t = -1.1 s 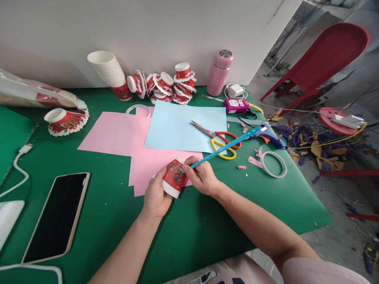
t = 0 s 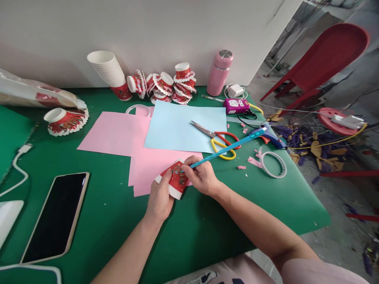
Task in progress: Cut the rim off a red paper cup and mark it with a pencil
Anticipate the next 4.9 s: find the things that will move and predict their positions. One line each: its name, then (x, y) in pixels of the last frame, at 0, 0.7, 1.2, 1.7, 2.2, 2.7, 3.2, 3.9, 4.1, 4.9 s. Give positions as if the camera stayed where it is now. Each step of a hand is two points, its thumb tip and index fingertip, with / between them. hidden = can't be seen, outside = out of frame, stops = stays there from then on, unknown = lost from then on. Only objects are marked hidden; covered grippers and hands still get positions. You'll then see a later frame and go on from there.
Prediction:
left hand: (172, 166)/(176, 163) (176, 171)/(183, 168) (180, 174)/(185, 166) (174, 168)/(179, 165) (173, 167)/(179, 163) (172, 167)/(179, 163) (173, 167)/(179, 164) (175, 169)/(181, 165) stops

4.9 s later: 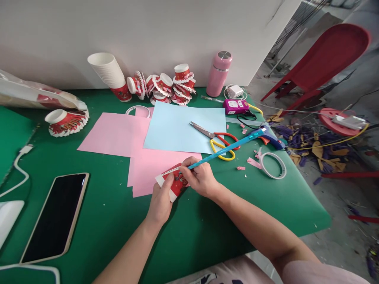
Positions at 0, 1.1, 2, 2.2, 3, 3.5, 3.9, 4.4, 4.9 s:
red paper cup with white edge: (174, 180) (174, 181) (158, 167) (150, 166) (139, 169) (168, 168) (166, 165) (149, 168) (159, 168)
blue pencil: (223, 151) (222, 150) (213, 191) (211, 195) (207, 195) (203, 197) (207, 190) (229, 182) (232, 171)
left hand: (173, 170)/(180, 168) (172, 171)/(179, 170) (143, 166)/(150, 156) (129, 164)/(136, 152) (114, 171)/(123, 154) (154, 166)/(168, 154) (146, 164)/(161, 149) (132, 167)/(137, 159) (141, 168)/(151, 157)
right hand: (180, 167)/(181, 172) (180, 167)/(181, 172) (191, 158)/(188, 154) (188, 160)/(186, 158) (186, 163)/(183, 160) (173, 176)/(180, 159) (177, 171)/(179, 156) (195, 158)/(182, 153) (191, 162)/(185, 160)

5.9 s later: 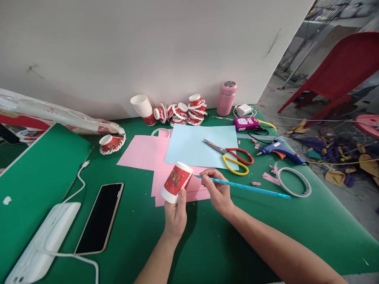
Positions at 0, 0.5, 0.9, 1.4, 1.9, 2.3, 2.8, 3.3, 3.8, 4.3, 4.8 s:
red paper cup with white edge: (177, 182) (182, 186) (183, 189) (182, 186) (183, 191) stops
blue pencil: (242, 187) (239, 181) (226, 163) (220, 160) (219, 157) (221, 156) (216, 155) (216, 155) (216, 155) (217, 155) (219, 155)
left hand: (184, 189)/(180, 178) (174, 179)/(180, 176) (174, 177)/(185, 175) (182, 177)/(185, 173) (181, 179)/(188, 177) (186, 181)/(189, 176) (186, 180)/(191, 177) (186, 182)/(190, 177) (187, 182)/(191, 175) (188, 183)/(191, 176) (188, 182)/(191, 179)
right hand: (204, 175)/(201, 176) (204, 173)/(201, 177) (193, 175)/(193, 179) (198, 165)/(194, 173) (193, 176)/(193, 186) (193, 176)/(196, 184) (190, 183)/(194, 190) (190, 185)/(192, 189) (190, 184)/(192, 188) stops

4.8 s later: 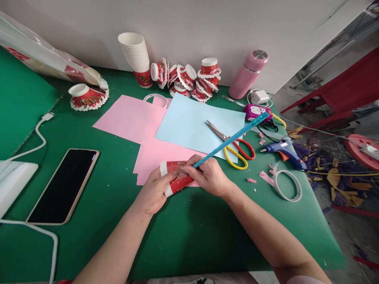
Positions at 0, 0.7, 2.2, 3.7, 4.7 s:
blue pencil: (227, 143) (228, 144) (216, 137) (220, 138) (227, 140)
right hand: (183, 166)/(184, 172) (183, 164)/(185, 172) (184, 170)/(188, 177) (185, 165)/(191, 174) (188, 162)/(194, 172)

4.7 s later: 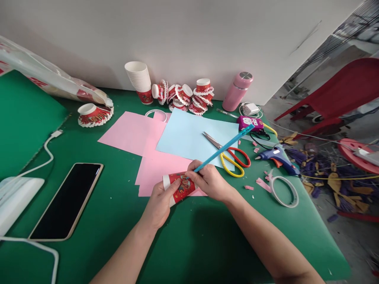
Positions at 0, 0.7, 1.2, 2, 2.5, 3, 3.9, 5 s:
right hand: (187, 172)/(193, 181) (189, 171)/(193, 181) (190, 176)/(191, 182) (189, 176)/(190, 180) (189, 174)/(191, 179) (190, 173)/(191, 178) (189, 173)/(189, 178) (198, 162)/(195, 170)

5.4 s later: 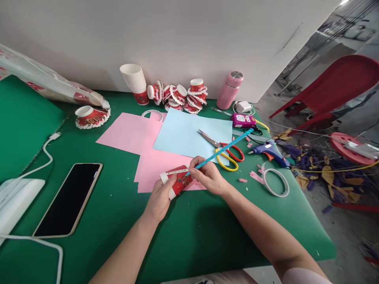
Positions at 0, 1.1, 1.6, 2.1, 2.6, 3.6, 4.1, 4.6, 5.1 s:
blue pencil: (220, 152) (226, 156) (226, 158) (226, 159) (223, 149) (223, 154) (225, 159) stops
right hand: (189, 168)/(191, 173) (188, 172)/(188, 176) (187, 172)/(189, 175) (187, 172)/(187, 174) (194, 159)/(194, 168) (188, 171)/(189, 175) stops

